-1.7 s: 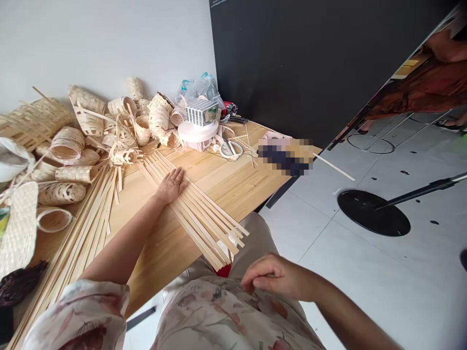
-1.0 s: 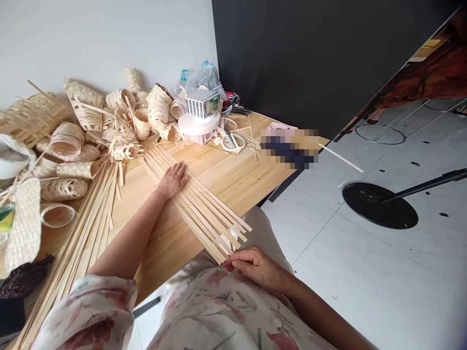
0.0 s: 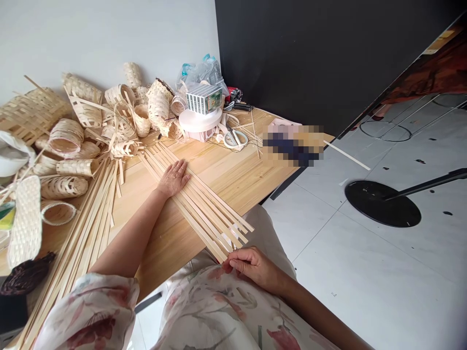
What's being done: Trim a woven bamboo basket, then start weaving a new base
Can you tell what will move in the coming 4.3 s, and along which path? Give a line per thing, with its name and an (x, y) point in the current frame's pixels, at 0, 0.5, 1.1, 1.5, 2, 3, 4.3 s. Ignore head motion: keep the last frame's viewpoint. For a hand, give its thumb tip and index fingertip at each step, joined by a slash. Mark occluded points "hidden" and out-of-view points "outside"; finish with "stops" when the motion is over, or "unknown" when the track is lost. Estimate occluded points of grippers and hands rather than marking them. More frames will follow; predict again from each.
right hand: (227, 260)/(221, 271) (239, 255)/(232, 264) (245, 242)/(256, 253) (236, 240)/(237, 245) (239, 237)/(236, 251) (239, 238)/(238, 255) (242, 243)/(250, 259)

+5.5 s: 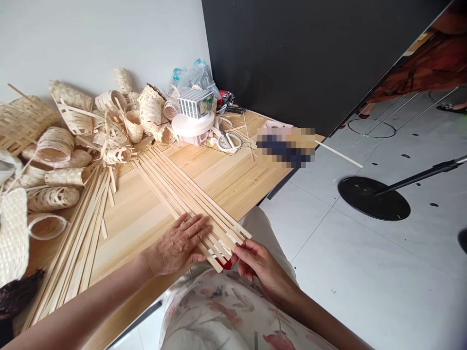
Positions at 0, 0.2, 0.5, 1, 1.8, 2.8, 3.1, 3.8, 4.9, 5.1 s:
right hand: (234, 245)/(235, 256) (235, 243)/(237, 257) (234, 245)/(238, 258) (235, 243)/(237, 256) (236, 251)/(237, 260) (230, 247)/(234, 255) (231, 245)/(235, 262) (248, 243)/(254, 259) (211, 221)/(193, 210) (210, 222)/(193, 210)

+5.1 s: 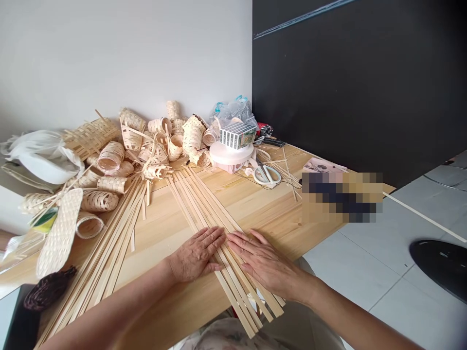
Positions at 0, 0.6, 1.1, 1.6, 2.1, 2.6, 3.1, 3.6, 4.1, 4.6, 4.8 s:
left hand: (224, 271)/(228, 237) (219, 269)/(219, 237) (218, 270)/(215, 234) (200, 263)/(200, 236) (197, 265)/(199, 238) (194, 265)/(200, 240) (194, 264)/(199, 240) (191, 261)/(198, 242) (195, 254)/(200, 232) (203, 235)/(203, 215) (205, 236)/(204, 215)
right hand: (243, 262)/(224, 244) (239, 263)/(220, 243) (228, 271)/(216, 251) (215, 288)/(201, 260) (216, 288)/(201, 258) (212, 285)/(199, 253) (208, 289)/(200, 255) (212, 283)/(202, 252) (214, 276)/(204, 248) (211, 265)/(204, 239) (211, 266)/(204, 241)

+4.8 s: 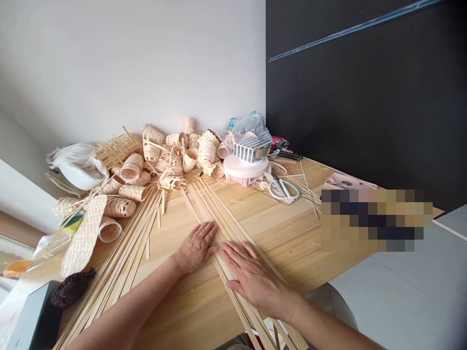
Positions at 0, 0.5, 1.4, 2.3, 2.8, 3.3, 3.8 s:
row of flat bamboo strips: (227, 246) (227, 245) (227, 245) (228, 246) (231, 247) (239, 248) (239, 248)
left hand: (218, 248)/(218, 227) (213, 238)/(210, 219) (214, 238)/(208, 219) (213, 237)/(210, 219) (215, 243)/(212, 224) outside/(247, 292) outside
right hand: (226, 281)/(218, 254) (226, 280)/(218, 253) (233, 276)/(220, 252) (231, 278)/(220, 248) (267, 264)/(255, 240) (312, 270)/(293, 255) outside

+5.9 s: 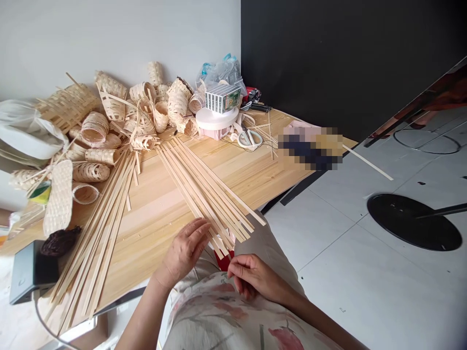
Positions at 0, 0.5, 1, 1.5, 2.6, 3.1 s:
left hand: (208, 241)/(214, 226) (204, 235)/(209, 224) stops
right hand: (226, 261)/(229, 278) (225, 262)/(221, 274) (225, 267)/(216, 273) (231, 261)/(235, 277) (244, 251)/(248, 267) (252, 248)/(255, 263)

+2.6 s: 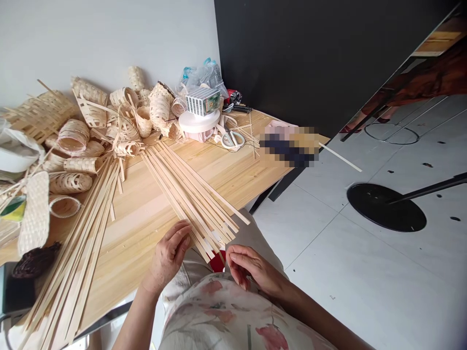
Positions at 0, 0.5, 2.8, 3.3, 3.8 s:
single long bamboo strip: hidden hidden hidden (61, 270) (85, 210)
left hand: (186, 239)/(194, 229) (186, 239)/(194, 229) (72, 286)/(87, 269) (67, 281)/(67, 284) (95, 259)/(93, 260)

